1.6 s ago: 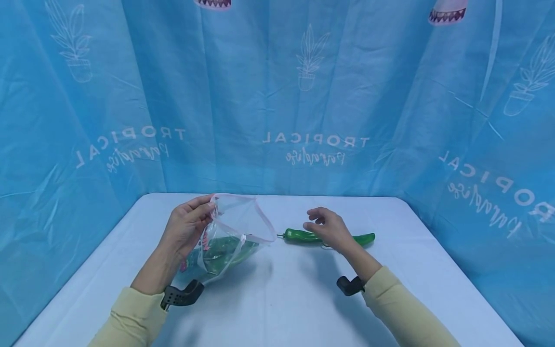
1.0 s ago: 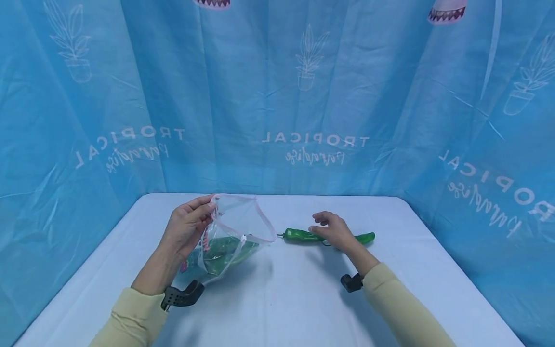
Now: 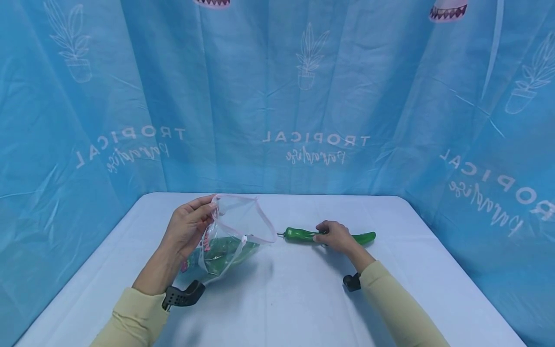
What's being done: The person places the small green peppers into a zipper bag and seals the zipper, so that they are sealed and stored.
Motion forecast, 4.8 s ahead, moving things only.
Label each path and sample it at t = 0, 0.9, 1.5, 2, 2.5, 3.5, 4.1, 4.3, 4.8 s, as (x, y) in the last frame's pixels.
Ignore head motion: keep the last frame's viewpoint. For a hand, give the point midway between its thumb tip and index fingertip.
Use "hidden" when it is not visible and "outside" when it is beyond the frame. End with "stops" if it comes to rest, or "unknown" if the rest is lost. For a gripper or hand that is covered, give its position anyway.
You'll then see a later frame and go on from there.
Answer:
long green pepper: (306, 235) (307, 234) (309, 231) (312, 225) (314, 218) (288, 218) (269, 220) (263, 221) (250, 224)
right hand: (309, 232) (310, 232) (314, 228) (318, 223) (322, 217) (297, 215) (277, 216) (272, 217) (258, 218)

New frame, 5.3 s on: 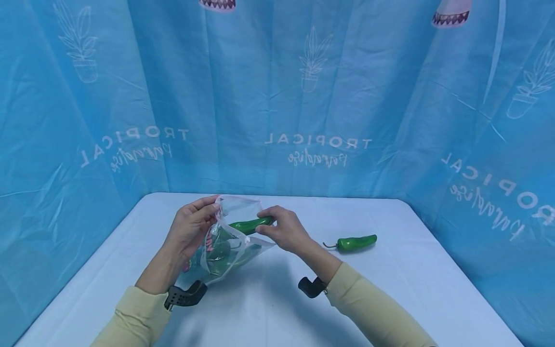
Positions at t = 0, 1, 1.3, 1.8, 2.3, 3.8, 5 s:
long green pepper: (245, 227) (243, 247) stops
right hand: (252, 222) (263, 220) (278, 220) (308, 222) (334, 224) (358, 236) (359, 239)

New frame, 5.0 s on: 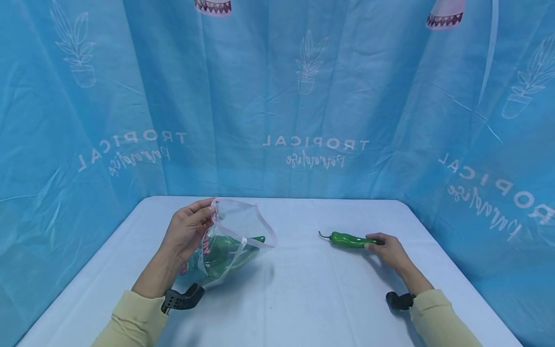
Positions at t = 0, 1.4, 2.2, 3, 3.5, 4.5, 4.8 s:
long green pepper: (354, 241) (321, 229) (295, 227) (272, 225) (260, 224) (242, 228) (237, 225)
right hand: (358, 240) (330, 226) (309, 224) (289, 222) (277, 220) (256, 222) (250, 220)

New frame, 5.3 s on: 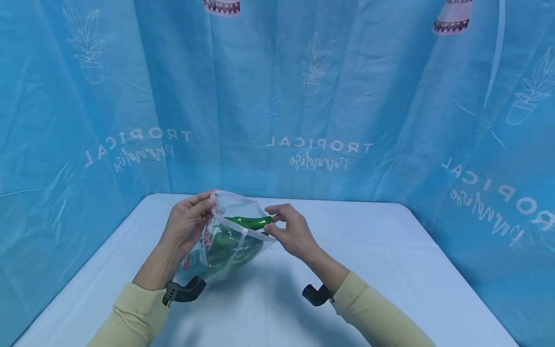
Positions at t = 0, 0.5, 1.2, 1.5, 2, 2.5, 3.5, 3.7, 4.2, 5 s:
clear zipper bag with pink seal: (226, 241) (225, 239) (225, 241) (227, 243) (224, 247) (222, 252) (203, 256) (206, 259) stops
long green pepper: (245, 223) (227, 234) (225, 241) hidden hidden hidden hidden hidden hidden hidden
left hand: (212, 195) (209, 192) (212, 197) (217, 202) (224, 205) (231, 208) (245, 223) (247, 226) (244, 236) (245, 266)
right hand: (260, 218) (260, 216) (276, 220) (281, 223) (288, 226) (291, 234) (292, 242) (291, 243) (289, 247) (284, 258)

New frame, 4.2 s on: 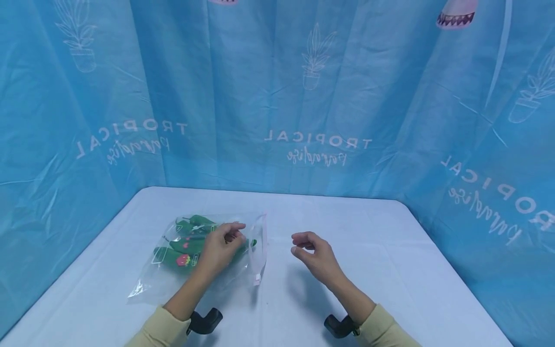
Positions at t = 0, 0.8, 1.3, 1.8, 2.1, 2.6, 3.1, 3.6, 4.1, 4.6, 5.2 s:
left hand: (239, 232) (240, 262) (246, 281) (251, 298) (252, 299) (252, 293) (256, 289) (258, 288) (257, 287) (257, 291) (258, 296)
right hand: (285, 243) (279, 254) (271, 264) (260, 275) (256, 278) (253, 279) (252, 281) (250, 281) (251, 282) (254, 266) (258, 240)

